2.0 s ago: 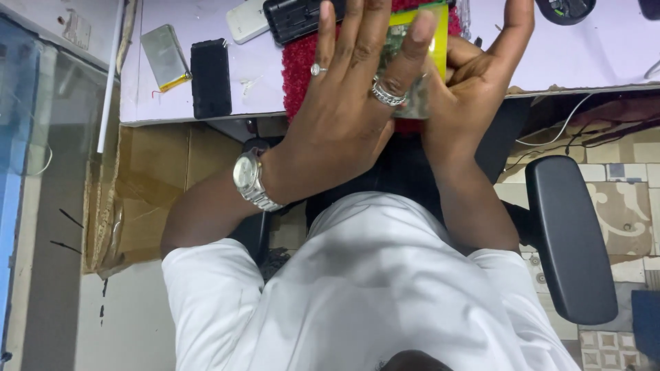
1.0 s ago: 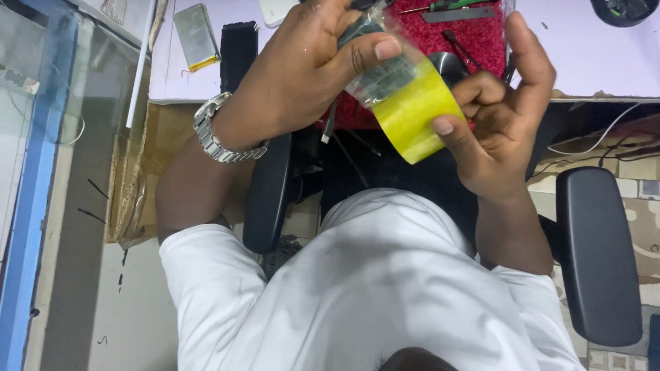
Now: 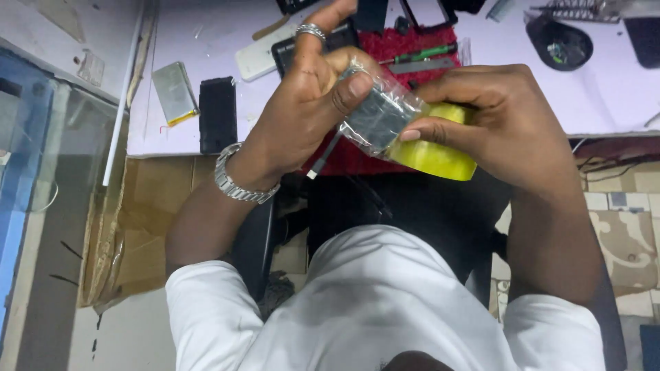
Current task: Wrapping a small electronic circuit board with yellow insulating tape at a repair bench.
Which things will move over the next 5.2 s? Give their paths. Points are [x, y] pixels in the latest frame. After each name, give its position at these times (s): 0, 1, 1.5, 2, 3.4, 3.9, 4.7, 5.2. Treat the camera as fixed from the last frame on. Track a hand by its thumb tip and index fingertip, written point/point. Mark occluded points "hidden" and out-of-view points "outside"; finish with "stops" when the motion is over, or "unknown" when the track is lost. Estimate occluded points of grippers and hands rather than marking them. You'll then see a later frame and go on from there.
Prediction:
yellow tape roll: [435, 142] [392, 77] [390, 93] [411, 104] [460, 94] [458, 99] [471, 98] [469, 99]
tape-wrapped green circuit board with cables: [377, 109] [359, 36] [354, 49] [348, 66] [393, 61] [393, 65] [404, 57] [402, 57]
left hand: [365, 83]/[357, 5] [366, 48]/outside [350, 53]/outside [336, 60]/[342, 15] [376, 106]/[352, 21] [369, 103]/[344, 30] [361, 94]/[333, 29] [349, 88]/[327, 24]
right hand: [401, 141]/[402, 110] [385, 100]/outside [394, 149]/[422, 33] [394, 131]/[420, 38] [424, 80]/[436, 65] [426, 81]/[439, 65] [438, 74]/[452, 58] [439, 73]/[450, 58]

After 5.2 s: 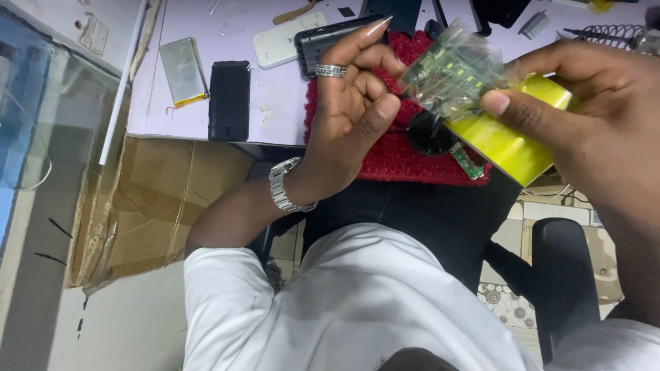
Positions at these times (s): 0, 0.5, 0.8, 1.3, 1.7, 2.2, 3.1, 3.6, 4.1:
yellow tape roll: [511, 129] [500, 133] [492, 149] [500, 147] [507, 139] [512, 143] [497, 145] [490, 151] [493, 148]
tape-wrapped green circuit board with cables: [452, 76] [446, 77] [443, 88] [453, 86] [463, 72] [465, 80] [447, 87] [439, 100] [443, 97]
left hand: [392, 104]/[378, 30] [416, 90]/[381, 12] [415, 92]/[394, 20] [405, 93]/[407, 30] [413, 97]/[407, 33] [418, 111]/[398, 35] [418, 103]/[413, 15] [411, 104]/[408, 10] [408, 106]/[417, 13]
right hand: [485, 97]/[498, 83] [473, 104]/[487, 89] [468, 125]/[478, 107] [474, 116]/[491, 103] [485, 103]/[503, 91] [491, 109]/[511, 98] [472, 114]/[488, 102] [468, 128]/[479, 114] [465, 122]/[479, 113]

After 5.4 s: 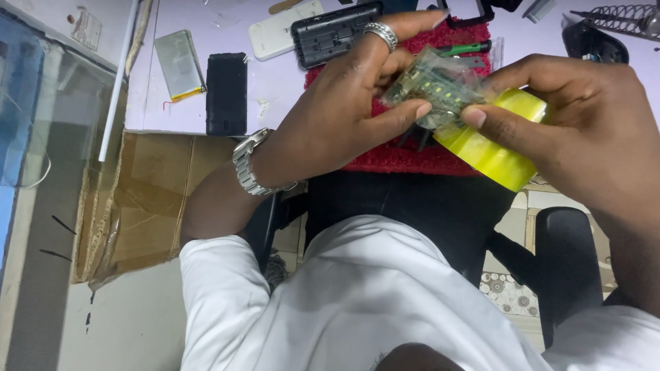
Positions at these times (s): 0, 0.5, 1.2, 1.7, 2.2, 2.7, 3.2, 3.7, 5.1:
yellow tape roll: [493, 139] [489, 143] [477, 121] [480, 137] [457, 131] [423, 137] [410, 148] [429, 145] [508, 83]
tape-wrapped green circuit board with cables: [435, 90] [434, 99] [407, 95] [417, 117] [413, 124] [390, 100] [367, 99] [373, 113] [425, 84]
left hand: [427, 107]/[439, 17] [445, 113]/[447, 24] [413, 97]/[412, 18] [408, 101]/[417, 14] [403, 113]/[412, 43] [401, 112]/[400, 38] [367, 109]/[352, 38] [354, 105]/[351, 37] [403, 125]/[363, 27]
right hand: [464, 116]/[479, 106] [459, 122]/[474, 108] [460, 155]/[494, 66] [436, 153]/[468, 79] [406, 160]/[482, 68] [415, 175]/[482, 43] [410, 200]/[459, 82] [412, 161]/[444, 72] [460, 89]/[476, 75]

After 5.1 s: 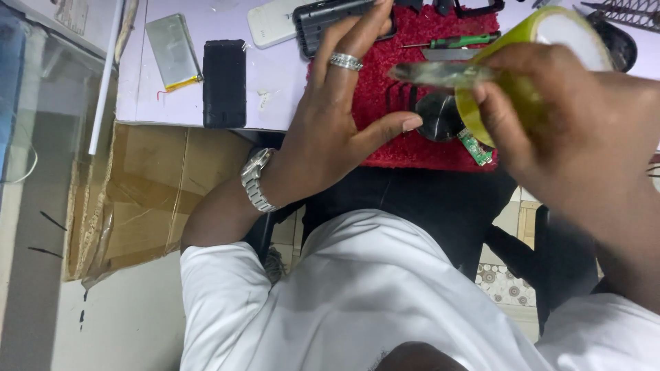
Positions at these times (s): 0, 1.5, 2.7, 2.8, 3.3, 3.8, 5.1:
yellow tape roll: [531, 74] [495, 126] [440, 118] [435, 125] [448, 123] [456, 116] [433, 125]
tape-wrapped green circuit board with cables: [441, 74] [429, 112] [397, 74] [390, 81] [374, 108] [376, 113] [397, 104]
left hand: [418, 118]/[382, 10] [429, 111]/[435, 36] [388, 102]/[366, 31] [380, 105]/[356, 37] [353, 105]/[327, 34] [351, 103]/[338, 34] [417, 158]/[372, 39]
right hand: [479, 79]/[497, 66] [458, 138]/[478, 87] [435, 189]/[496, 92] [429, 194]/[484, 100] [426, 174]/[471, 104] [435, 142]/[480, 67] [404, 186]/[475, 108]

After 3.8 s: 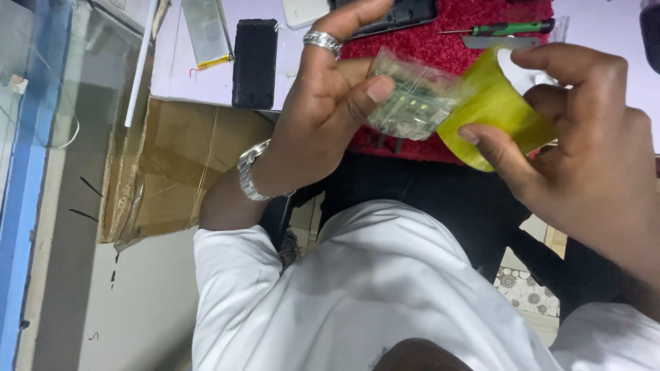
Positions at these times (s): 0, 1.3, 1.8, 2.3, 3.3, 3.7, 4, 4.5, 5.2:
yellow tape roll: [497, 107] [471, 116] [467, 151] [456, 162] [490, 121] [512, 108] [494, 119] [502, 119] [510, 129]
tape-wrapped green circuit board with cables: [410, 99] [435, 90] [405, 85] [365, 79] [405, 111] [410, 116] [403, 105] [426, 114] [460, 118]
left hand: [385, 86]/[377, 11] [450, 150]/[415, 17] [450, 139]/[346, 46] [374, 126]/outside [374, 113]/[402, 11] [427, 134]/[414, 25] [420, 126]/[403, 7] [423, 133]/outside [443, 154]/[474, 49]
right hand: [470, 135]/[531, 54] [432, 179]/[523, 97] [418, 188]/[513, 118] [426, 234]/[474, 158] [424, 126]/[562, 45] [430, 117]/[553, 65] [444, 153]/[569, 87] [472, 161]/[561, 71] [450, 145]/[571, 83]

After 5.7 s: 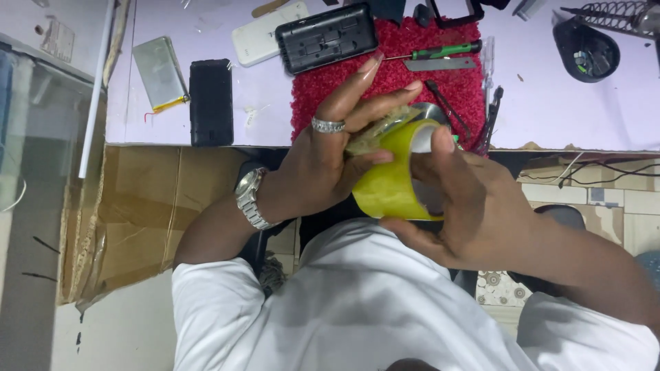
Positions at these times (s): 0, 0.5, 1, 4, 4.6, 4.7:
yellow tape roll: [404, 171] [431, 156] [461, 145] [579, 110] [589, 87] [589, 87]
tape-wrapped green circuit board with cables: [384, 129] [379, 139] [384, 157] [359, 252] [411, 140] [411, 123]
left hand: [387, 156]/[372, 76] [393, 159]/[363, 93] [374, 158]/[361, 82] [286, 250]/[345, 231] [400, 149]/[375, 73] [402, 134]/[380, 64]
right hand: [388, 214]/[448, 134] [404, 213]/[467, 130] [417, 182]/[437, 130] [534, 117]/[549, 89] [515, 125]/[548, 84] [557, 107]/[569, 58]

